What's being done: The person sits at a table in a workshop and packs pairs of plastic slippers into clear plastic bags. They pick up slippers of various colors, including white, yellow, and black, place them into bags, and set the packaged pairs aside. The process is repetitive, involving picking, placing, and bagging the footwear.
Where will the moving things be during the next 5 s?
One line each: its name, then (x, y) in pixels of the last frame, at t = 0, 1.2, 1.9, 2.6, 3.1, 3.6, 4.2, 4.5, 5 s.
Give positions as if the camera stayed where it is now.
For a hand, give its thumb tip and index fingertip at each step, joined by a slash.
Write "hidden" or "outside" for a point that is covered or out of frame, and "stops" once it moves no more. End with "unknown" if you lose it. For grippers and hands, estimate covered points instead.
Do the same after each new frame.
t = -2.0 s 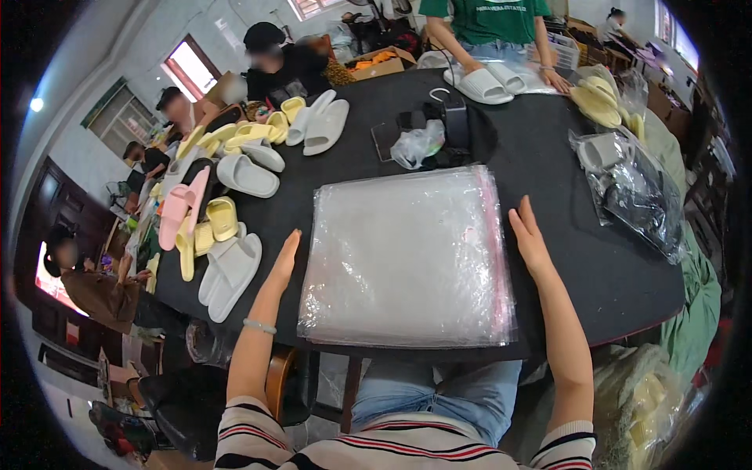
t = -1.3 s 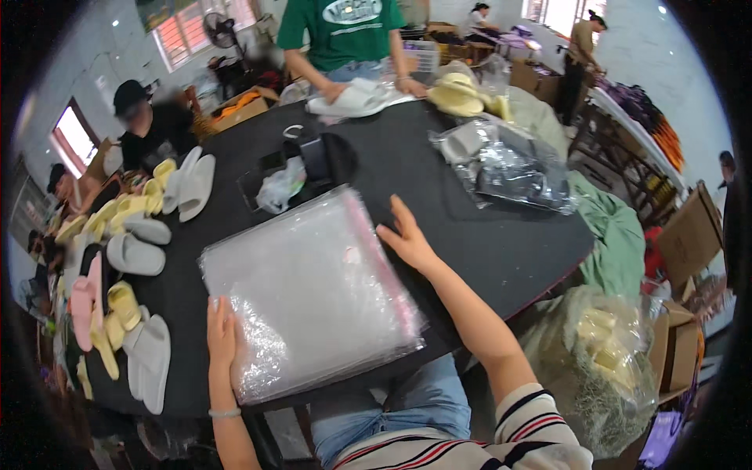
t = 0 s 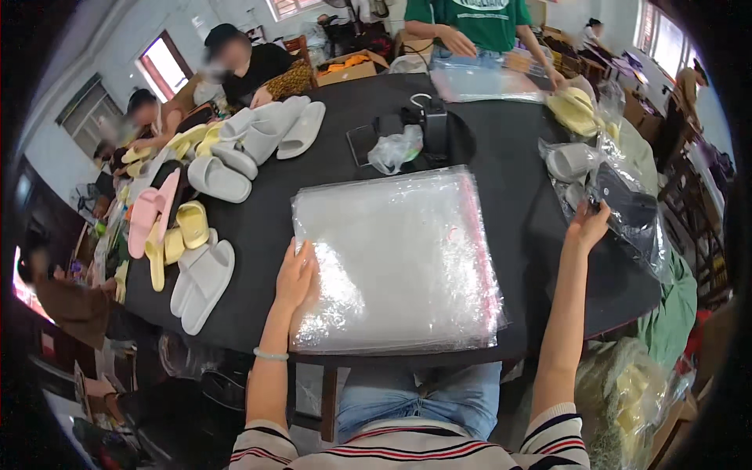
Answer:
pair of black slippers: (626, 202) (380, 255) (378, 261) (379, 259) (379, 257) (553, 240) (391, 258) stops
clear plastic bag: (629, 211) (386, 246) (395, 262) (388, 265) (381, 263) (394, 266) stops
left hand: (310, 261)/(306, 242) (279, 258)/(288, 252) (290, 226)/(281, 214) (305, 254)/(305, 236) (307, 254)/(306, 235) (342, 269)/(318, 237) (304, 253)/(302, 237) (308, 257)/(300, 238) (389, 271)/(391, 244)
right hand: (603, 199)/(602, 198) (512, 203)/(477, 244) (506, 266)/(491, 273) (429, 283)/(414, 244) (368, 279)/(356, 260) (564, 231)/(562, 225) (399, 262)/(384, 239) (468, 217)/(460, 212) (453, 231)/(452, 222)

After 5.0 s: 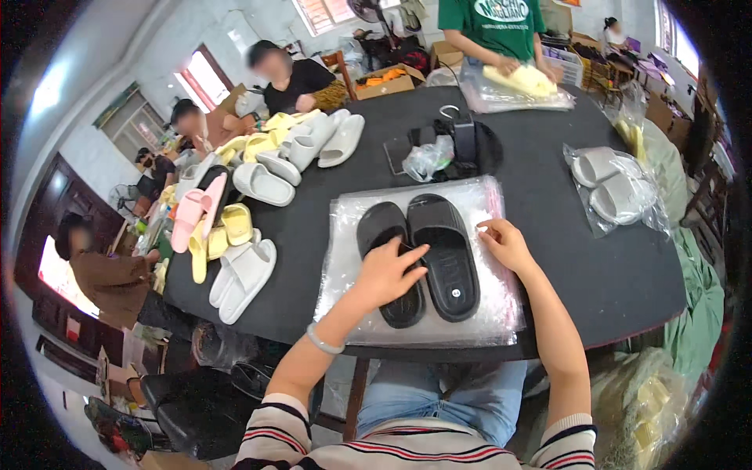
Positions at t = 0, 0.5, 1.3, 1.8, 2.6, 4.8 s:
pair of black slippers: (418, 256) (372, 277) (297, 124) (297, 124) (297, 124) hidden
pair of light grey slippers: (613, 184) (613, 184) (613, 184) (613, 184) (604, 184) (429, 253)
clear plastic bag: (616, 189) (616, 189) (616, 189) (616, 189) (609, 189) (431, 258)
left hand: (419, 268)/(422, 244) (351, 265)/(360, 258) (313, 219)/(308, 215) (336, 249)/(324, 228) (346, 258)/(345, 241) (344, 215)/(335, 193)
right hand: (482, 235)/(481, 226) (481, 241)/(479, 230) (511, 206)/(524, 194) (502, 209)/(514, 194) (592, 197)/(592, 194) (573, 347)/(591, 316)

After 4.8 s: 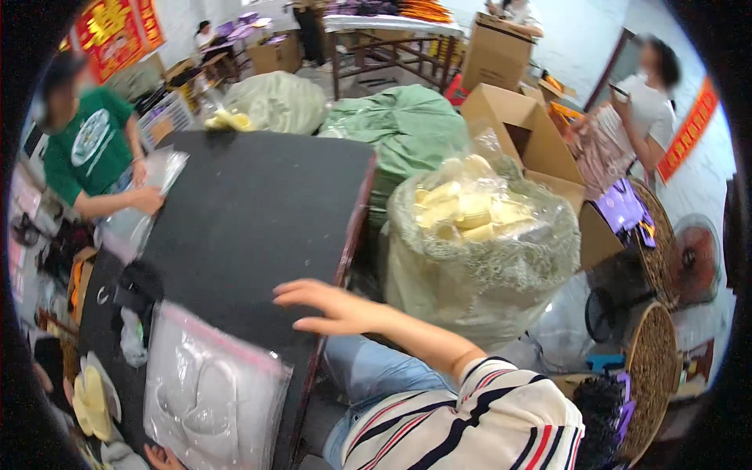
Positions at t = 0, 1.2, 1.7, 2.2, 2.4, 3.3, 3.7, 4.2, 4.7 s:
grey-green woven sack of bagged slippers: (482, 253) (468, 254) (525, 281) (564, 199) (542, 103) (256, 78) (236, 98) (302, 76) (258, 86)
left hand: (162, 442)/(144, 438) (359, 272)/(364, 270) (425, 268)/(436, 273) (457, 185)/(475, 191) (410, 125)/(422, 121) (273, 126)/(276, 123) (270, 129)/(281, 119) (235, 148)/(243, 137) (318, 162)/(333, 159)
right hand: (305, 324)/(284, 297) (574, 252)/(571, 250) (591, 307)/(584, 301) (618, 225)/(610, 214) (607, 143)/(595, 130) outside (167, 24)/(170, 19) outside (345, 188)/(342, 146)

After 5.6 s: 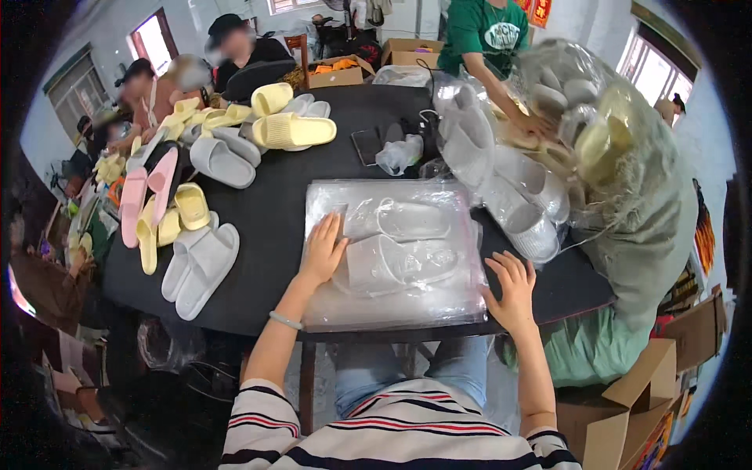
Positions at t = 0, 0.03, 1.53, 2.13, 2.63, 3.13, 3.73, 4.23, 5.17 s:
pair of light grey slippers: (397, 244) (397, 244) (397, 244) (397, 244) (397, 244) (397, 244) (397, 244) (377, 248) (583, 249)
thin pale sack thread: (582, 243) (582, 243) (539, 328) (537, 304) (561, 363) (575, 406) hidden hidden hidden
left hand: (342, 241)/(335, 217) (344, 241)/(335, 217) (330, 243)/(327, 221) (329, 242)/(326, 221) (327, 242)/(325, 220) (331, 246)/(328, 225) (331, 229)/(322, 210) (342, 243)/(334, 220) (359, 253)/(338, 224)
right hand: (483, 291)/(492, 264) (479, 291)/(489, 263) (606, 366)/(614, 358) (554, 256)/(563, 244) (717, 306)/(718, 295) (543, 434)/(535, 432) (527, 314)/(519, 313) (387, 258)/(377, 233) (527, 250)/(524, 231)

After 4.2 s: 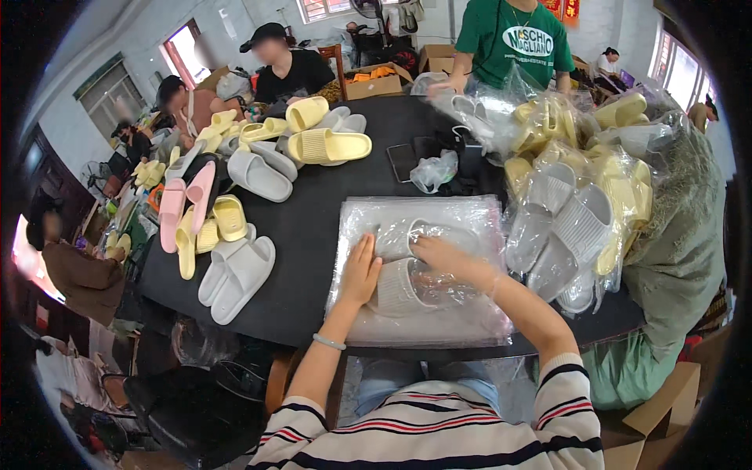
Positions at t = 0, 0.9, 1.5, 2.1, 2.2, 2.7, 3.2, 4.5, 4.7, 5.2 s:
pair of light grey slippers: (411, 266) (614, 276) (429, 283) (450, 258) (418, 268) (410, 284) (412, 283) (303, 281) (257, 284) (258, 280)
left hand: (378, 259)/(370, 237) (394, 270)/(374, 240) (389, 294)/(388, 270) (392, 308)/(377, 275) (392, 306)/(384, 280) (364, 284)/(363, 255) (355, 199)/(351, 205) (301, 273)/(300, 274) (258, 277)/(259, 276) (271, 287)/(249, 271)
right hand: (420, 276)/(412, 251) (558, 275)/(557, 255) (452, 265)/(444, 255) (465, 254)/(462, 238) (422, 269)/(421, 254) (406, 276)/(412, 268) (403, 276)/(409, 267) (468, 276)/(467, 270) stops

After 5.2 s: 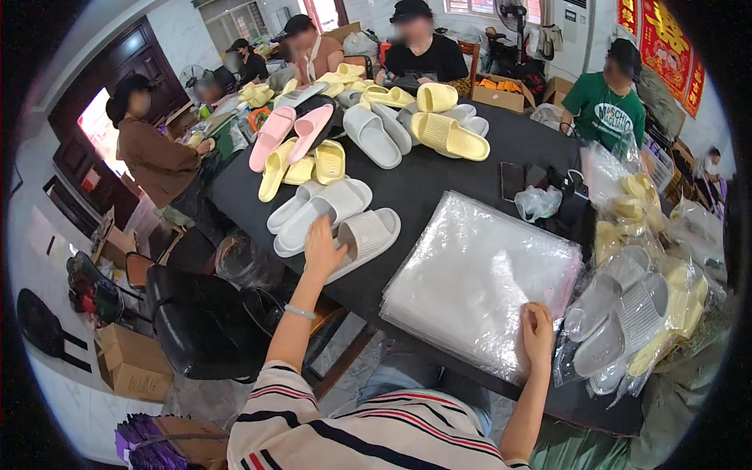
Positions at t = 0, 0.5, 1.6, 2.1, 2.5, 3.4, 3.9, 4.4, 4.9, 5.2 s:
pair of light grey slippers: (338, 230) (337, 225) (302, 202) (300, 209) stops
left hand: (345, 242)/(331, 219) (341, 228)/(337, 213) (308, 206)/(297, 188) (307, 210)/(294, 191) (355, 230)/(342, 214) (421, 284)/(412, 251) (444, 283)/(443, 255) (444, 292)/(442, 261) stops
right hand: (527, 316)/(528, 308) (528, 318)/(529, 310) (535, 321)/(535, 315) (530, 318)/(531, 312) (537, 320)/(541, 309) (538, 340)/(557, 320) (478, 330)/(492, 304) (473, 331)/(490, 306) (497, 336)/(520, 309) (589, 363)/(626, 353)

